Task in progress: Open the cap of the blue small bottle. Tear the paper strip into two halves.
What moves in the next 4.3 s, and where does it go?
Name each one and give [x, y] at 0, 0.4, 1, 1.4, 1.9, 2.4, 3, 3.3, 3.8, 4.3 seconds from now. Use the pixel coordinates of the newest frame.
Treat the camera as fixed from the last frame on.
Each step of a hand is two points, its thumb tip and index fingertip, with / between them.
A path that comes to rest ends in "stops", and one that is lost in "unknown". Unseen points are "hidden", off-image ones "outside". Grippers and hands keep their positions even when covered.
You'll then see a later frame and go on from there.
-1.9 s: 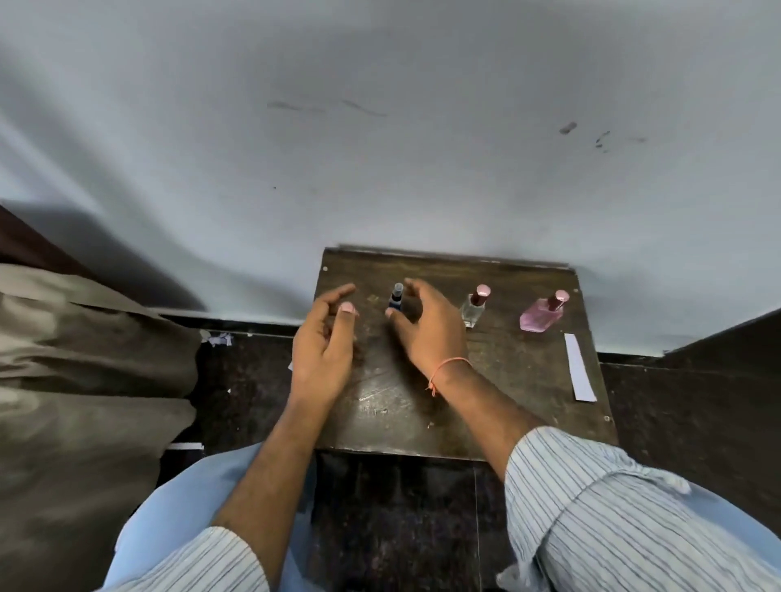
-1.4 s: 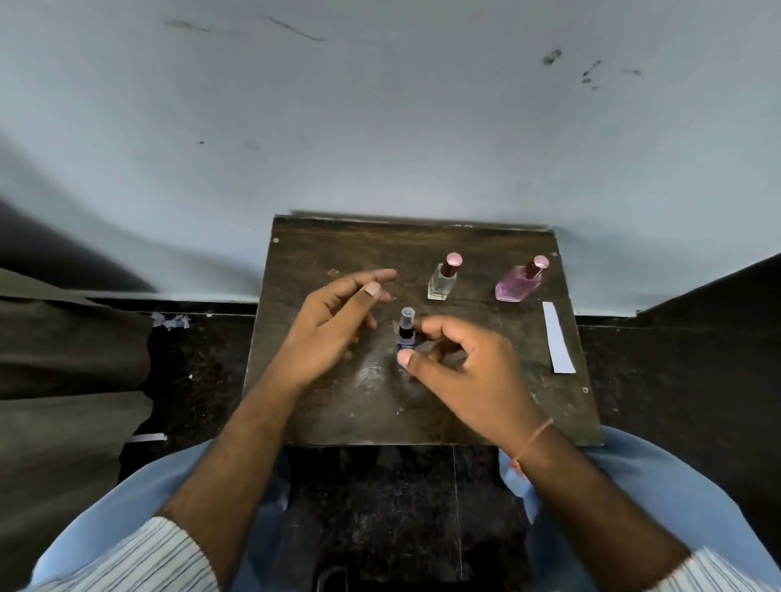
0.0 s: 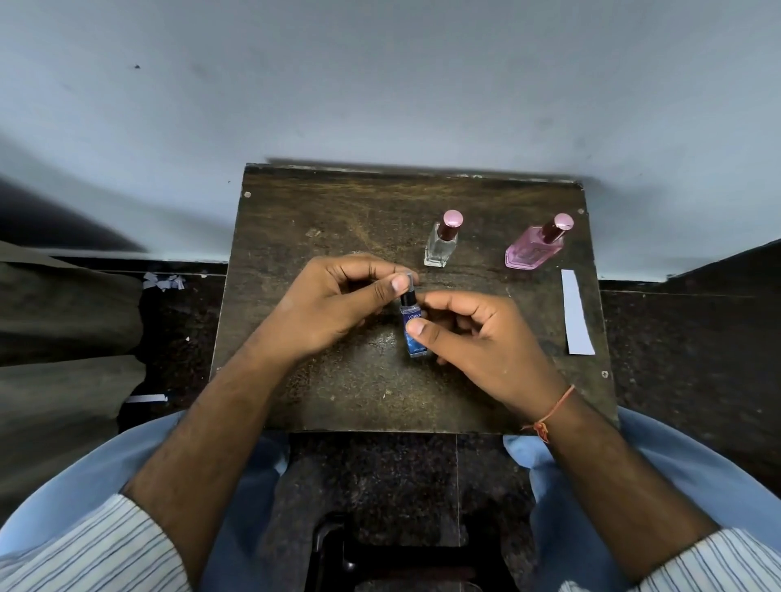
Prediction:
small blue spray bottle: [414, 328] [413, 332] [416, 326] [430, 313] [431, 314] [433, 318] [433, 318] [433, 318] [433, 318] hidden
small clear plastic cap: [408, 282] [407, 285] [389, 263] [389, 314] [384, 319] stops
layered white paper strip: [576, 312] [576, 312] [576, 312] [576, 312] [576, 312] [576, 312] [575, 310] [602, 307] [523, 277] [440, 300]
left hand: [396, 285]/[409, 278] [401, 283]/[421, 284] [387, 276]/[391, 256] [392, 326]/[396, 303] [391, 329]/[392, 305] [400, 284]/[394, 277] [388, 222]/[374, 268] [381, 221]/[369, 266] [423, 267]/[428, 265] [409, 293]/[427, 285]
right hand: [412, 327]/[409, 298] [409, 329]/[405, 305] [416, 332]/[414, 300] [432, 329]/[430, 300] [434, 329]/[432, 300] [458, 333]/[457, 294] [558, 317]/[594, 286] [591, 312]/[607, 288] [519, 287]/[527, 254] [437, 298]/[446, 272]

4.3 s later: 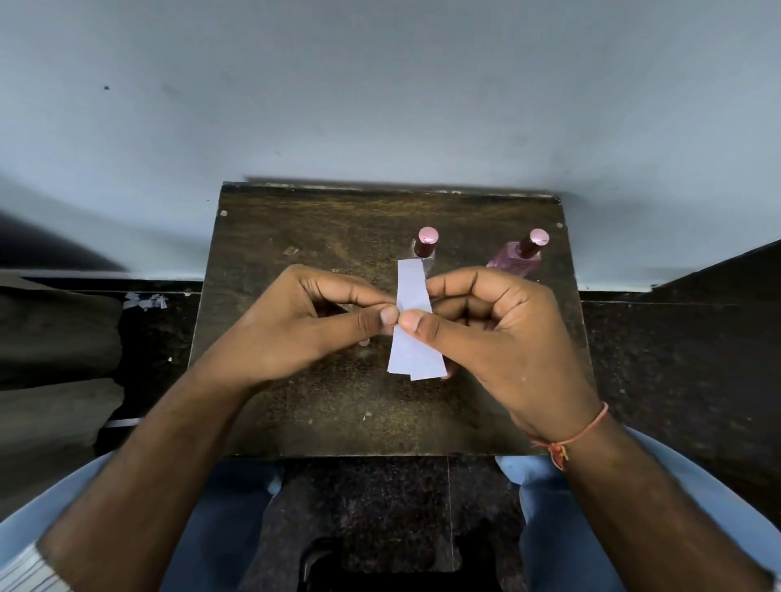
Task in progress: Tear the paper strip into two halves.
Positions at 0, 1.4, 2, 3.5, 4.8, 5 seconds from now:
layered white paper strip: [415, 320] [415, 309] [415, 309] [391, 305] [398, 344] [395, 350]
left hand: [384, 313]/[402, 304] [392, 303]/[409, 307] [392, 308]/[404, 308] [379, 293]/[387, 285] [386, 293]/[395, 278] [383, 290]/[391, 279]
right hand: [411, 318]/[420, 291] [428, 305]/[419, 276] [426, 296]/[413, 267] [412, 313]/[418, 273] [399, 309]/[407, 261] [393, 308]/[406, 251]

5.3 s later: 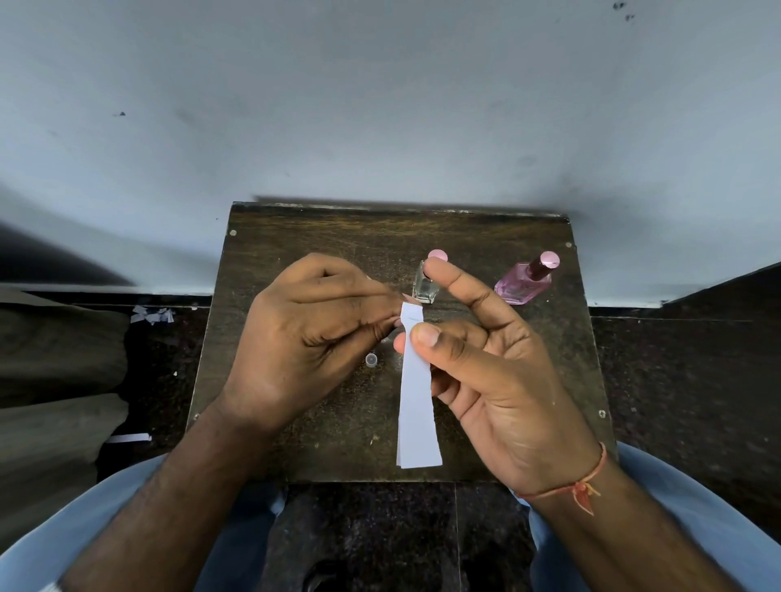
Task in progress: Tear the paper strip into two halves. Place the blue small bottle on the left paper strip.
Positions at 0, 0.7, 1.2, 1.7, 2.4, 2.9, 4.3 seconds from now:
small blue spray bottle: hidden [420, 357] [420, 357] [420, 357] [443, 348] [456, 346] [478, 351]
layered white paper strip: [416, 387] [518, 363] [560, 374] [551, 363] stops
single white paper strip: hidden [366, 303] [371, 309] [361, 311] [366, 317] [375, 320] [417, 368]
left hand: [389, 310]/[397, 303] [359, 280]/[356, 251] [369, 298]/[365, 263] [360, 306]/[357, 268] [365, 320]/[363, 275] [374, 325]/[372, 278] [412, 372]/[429, 323]
right hand: [424, 338]/[426, 263] [528, 322]/[517, 294] [552, 350]/[552, 341] [508, 340]/[524, 320] [449, 339]/[409, 328] [456, 309]/[421, 327] [449, 323]/[447, 277]

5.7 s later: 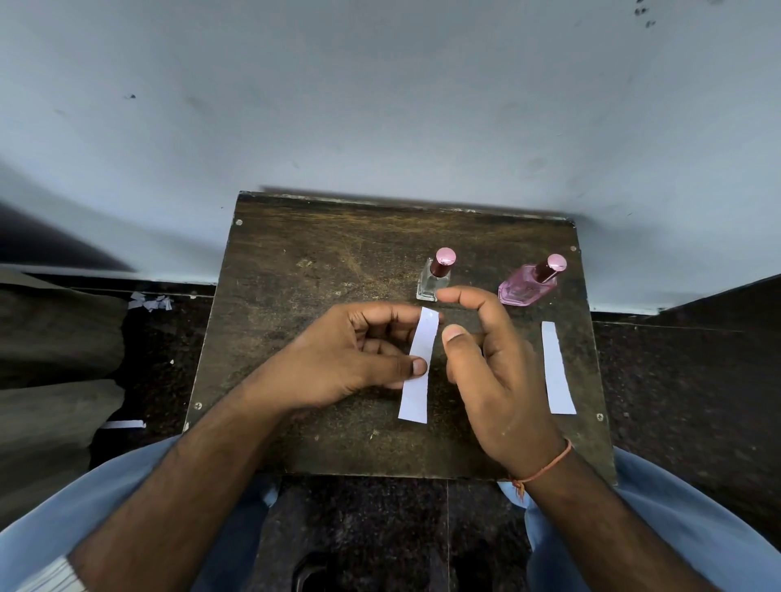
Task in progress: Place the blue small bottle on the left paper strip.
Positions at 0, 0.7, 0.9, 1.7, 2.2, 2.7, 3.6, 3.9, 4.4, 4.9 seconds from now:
small blue spray bottle: hidden hidden hidden hidden hidden [447, 356] [428, 353] [428, 353] [412, 356] [333, 308]
small clear plastic cap: [372, 357] [372, 357] [372, 357] [372, 357] [372, 357] [372, 357] [389, 331] [391, 336] [385, 340] [316, 289]
single white paper strip: [419, 366] [413, 365] [410, 365] [308, 329] [299, 322] stops
left hand: [415, 370]/[435, 323] [410, 368]/[431, 320] [406, 368]/[427, 320] [318, 327]/[329, 267] [327, 305]/[314, 255] [373, 371]/[381, 334] [386, 341]/[390, 319] [382, 346]/[390, 323] [378, 345]/[387, 322] [288, 270]/[294, 256]
right hand: [454, 327]/[439, 296] [447, 328]/[436, 306] [451, 332]/[431, 308] [439, 323]/[424, 304] [440, 324]/[425, 306] [430, 364]/[427, 350] [414, 359]/[413, 334] [413, 360]/[413, 326] [403, 364]/[409, 322] [333, 322]/[337, 284]

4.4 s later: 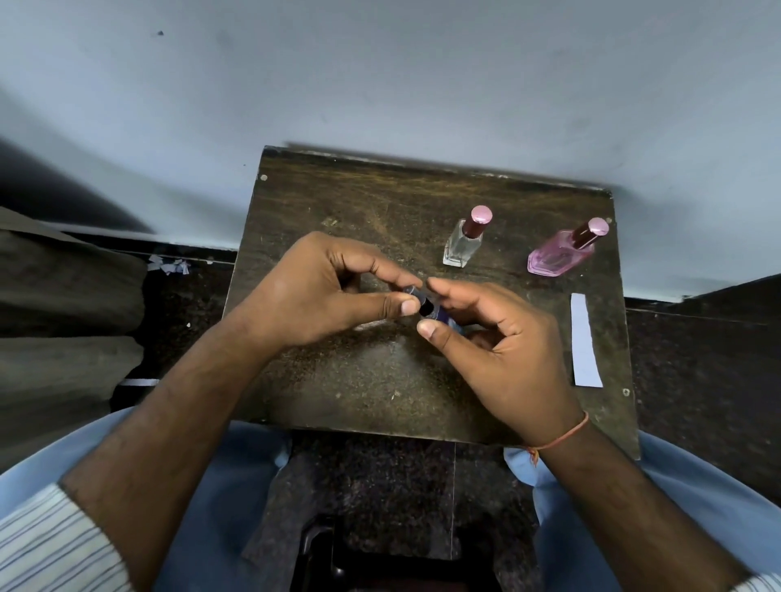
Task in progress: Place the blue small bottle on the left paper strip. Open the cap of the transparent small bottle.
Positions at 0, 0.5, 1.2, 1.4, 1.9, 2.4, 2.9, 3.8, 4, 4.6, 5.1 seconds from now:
small blue spray bottle: [439, 316] [362, 262] [327, 231] [328, 235] [333, 237] stops
small clear plastic cap: [415, 295] [346, 239] [326, 206] [326, 210] [330, 216] stops
small transparent bottle: [461, 245] [461, 245] [461, 245] [461, 245] [461, 245] [461, 245] [461, 245] [477, 282] [484, 278] [469, 278] [470, 283]
metallic pink cap: [477, 221] [477, 221] [477, 221] [477, 221] [477, 221] [477, 221] [477, 221] [468, 246] [435, 220] [290, 258] [296, 265]
left hand: [407, 302]/[416, 280] [314, 225]/[321, 212] [317, 219]/[327, 205] [319, 221]/[328, 207] [317, 227]/[325, 211] [317, 256]/[302, 276] [446, 289]/[442, 298] [462, 265]/[469, 239] [439, 247]/[441, 224] [298, 274]/[296, 252] [287, 232]/[271, 227]
right hand: [429, 325]/[438, 281] [361, 276]/[367, 237] [328, 238]/[330, 208] [329, 240]/[333, 209] [331, 252]/[339, 209] [376, 312]/[390, 260] [456, 265]/[498, 206] [472, 290]/[483, 241] [481, 292]/[492, 243] [464, 293]/[470, 251] [464, 298]/[471, 255]

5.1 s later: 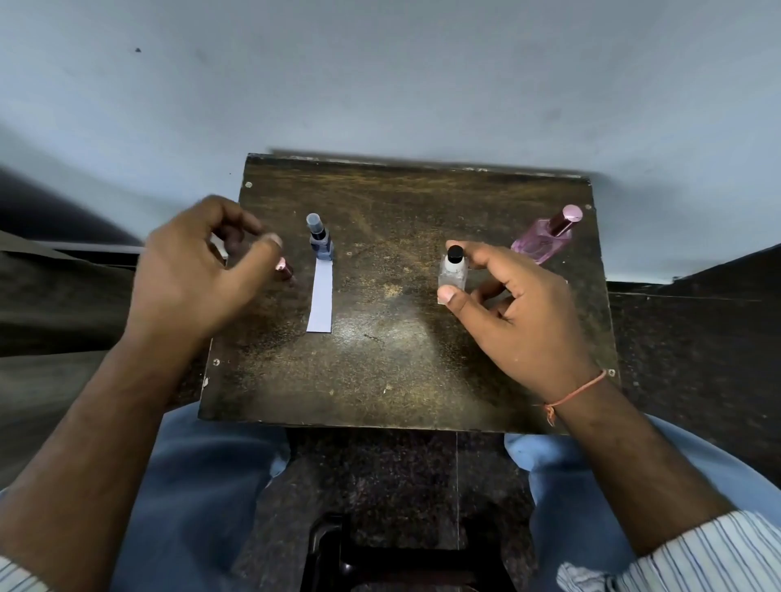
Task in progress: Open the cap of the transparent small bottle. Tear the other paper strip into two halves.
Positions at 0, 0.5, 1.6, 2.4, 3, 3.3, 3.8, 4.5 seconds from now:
layered white paper strip: hidden hidden [576, 333] [577, 331] [573, 327] [565, 297] [508, 299] [527, 326]
small transparent bottle: [453, 275] [475, 290] [499, 296] [457, 304] [466, 307] stops
left hand: [272, 235]/[258, 231] [456, 318]/[455, 252] [498, 330]/[507, 285] [458, 328]/[467, 292] [449, 311]/[451, 231] [475, 281]/[419, 313] [503, 317]/[498, 323] [457, 291]/[410, 314]
right hand: [448, 290]/[453, 247] [472, 297]/[484, 246] [559, 318]/[562, 293] [555, 314]/[562, 273] [548, 313]/[547, 265] [552, 286]/[577, 224] [502, 286]/[519, 224] [504, 287]/[509, 231]

